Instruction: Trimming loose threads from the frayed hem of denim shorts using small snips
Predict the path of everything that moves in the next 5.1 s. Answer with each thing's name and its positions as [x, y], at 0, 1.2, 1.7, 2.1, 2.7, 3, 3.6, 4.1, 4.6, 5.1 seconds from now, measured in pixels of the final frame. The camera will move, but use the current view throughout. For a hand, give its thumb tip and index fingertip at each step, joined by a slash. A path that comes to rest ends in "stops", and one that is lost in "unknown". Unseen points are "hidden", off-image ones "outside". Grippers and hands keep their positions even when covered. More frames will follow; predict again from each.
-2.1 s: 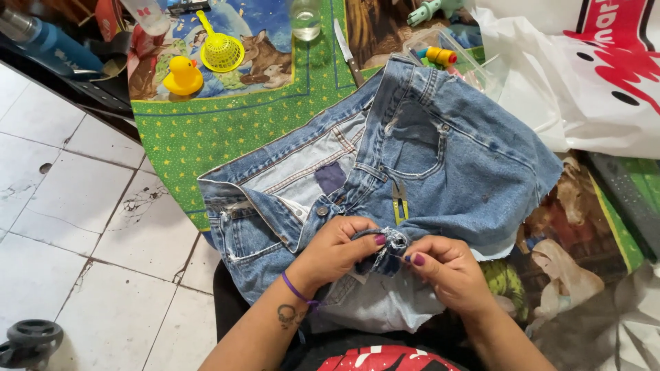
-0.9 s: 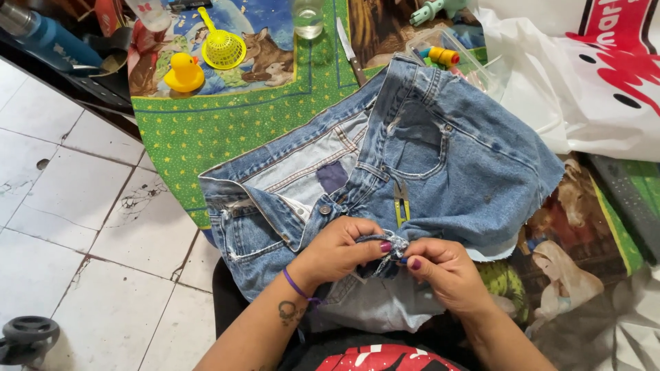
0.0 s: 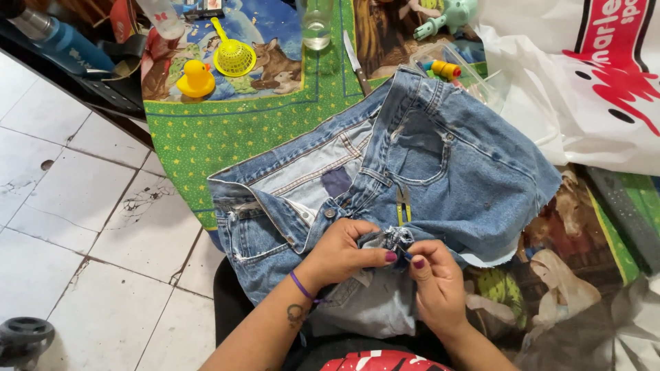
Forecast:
left hand: [395, 257]/[388, 255] [388, 238]/[379, 252] [387, 239]/[373, 255] [388, 241]/[379, 255] [388, 242]/[379, 254] [389, 241]/[380, 254] [387, 243]/[379, 257] [387, 245]/[373, 258] [387, 242]/[379, 257] [387, 244]/[380, 256]
right hand: [418, 259]/[409, 256] [418, 257]/[419, 262] [420, 255]/[417, 255] [418, 258]/[419, 259] [419, 258]/[427, 263] [418, 257]/[427, 266] [418, 253]/[420, 255] stops

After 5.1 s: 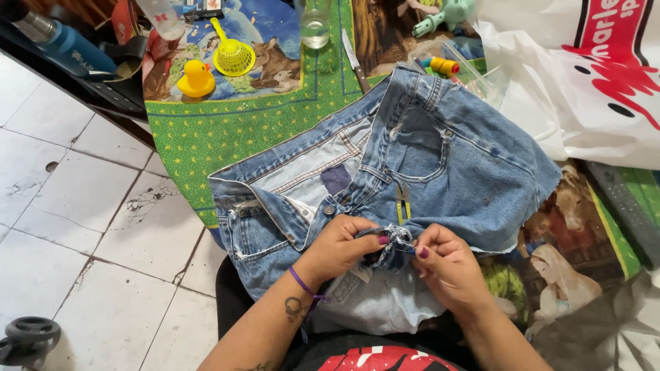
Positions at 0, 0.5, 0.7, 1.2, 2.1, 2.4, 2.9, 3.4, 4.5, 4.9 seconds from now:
small blue seam ripper: [412, 248] [411, 252] [410, 251] [408, 250] [413, 249] [415, 254] [426, 249] [423, 265] [408, 249] [411, 252]
left hand: [387, 240]/[380, 252] [387, 241]/[372, 256] [388, 241]/[380, 255] [390, 240]/[392, 249] [388, 232]/[375, 248] [388, 231]/[375, 249] [389, 231]/[388, 239] [389, 232]/[381, 245] stops
right hand: [419, 249]/[420, 251] [416, 251]/[419, 249] [416, 252]/[419, 251] [414, 252]/[417, 251] [424, 251]/[425, 254] [418, 256]/[424, 263] [397, 259]/[411, 242] [398, 259]/[415, 269] [404, 256]/[401, 249] [415, 258]/[417, 258]

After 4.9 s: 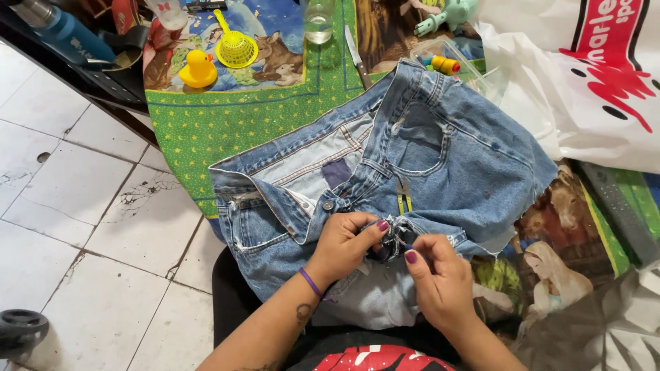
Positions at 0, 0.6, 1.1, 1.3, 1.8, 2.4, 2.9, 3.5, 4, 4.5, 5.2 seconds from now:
small blue seam ripper: [408, 247] [410, 257] [412, 266] [420, 267] [411, 250] [470, 227] [451, 252] [428, 281] [412, 252] [416, 246] [433, 251]
left hand: [385, 224]/[381, 244] [381, 220]/[355, 243] [383, 221]/[356, 245] [383, 220]/[358, 247] [386, 227]/[379, 254] [387, 227]/[368, 255] [386, 226]/[362, 251] [384, 223]/[357, 247] [386, 226]/[362, 249] stops
right hand: [412, 253]/[414, 253] [391, 254]/[395, 242] [402, 259]/[396, 263] [407, 264]/[405, 267] [396, 241]/[396, 230] [454, 215]/[450, 218] [404, 250]/[403, 248] [409, 292]/[416, 292] [397, 255]/[405, 248] [405, 251]/[404, 240] [417, 246]/[414, 248]

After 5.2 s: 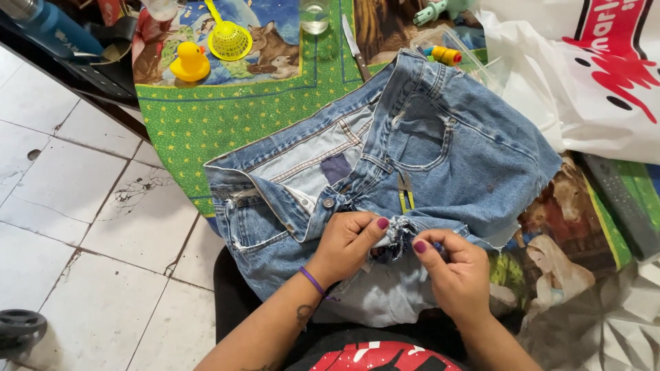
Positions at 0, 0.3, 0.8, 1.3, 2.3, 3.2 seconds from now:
small blue seam ripper: [435, 247] [420, 239] [416, 230] [419, 227] [403, 262] [406, 246]
left hand: [386, 220]/[364, 246] [391, 230]/[392, 236] stops
right hand: [420, 242]/[416, 244] [403, 237]/[406, 237] [406, 232]/[406, 237] [407, 236]/[404, 239] [399, 268]/[399, 286] [407, 253]/[395, 264]

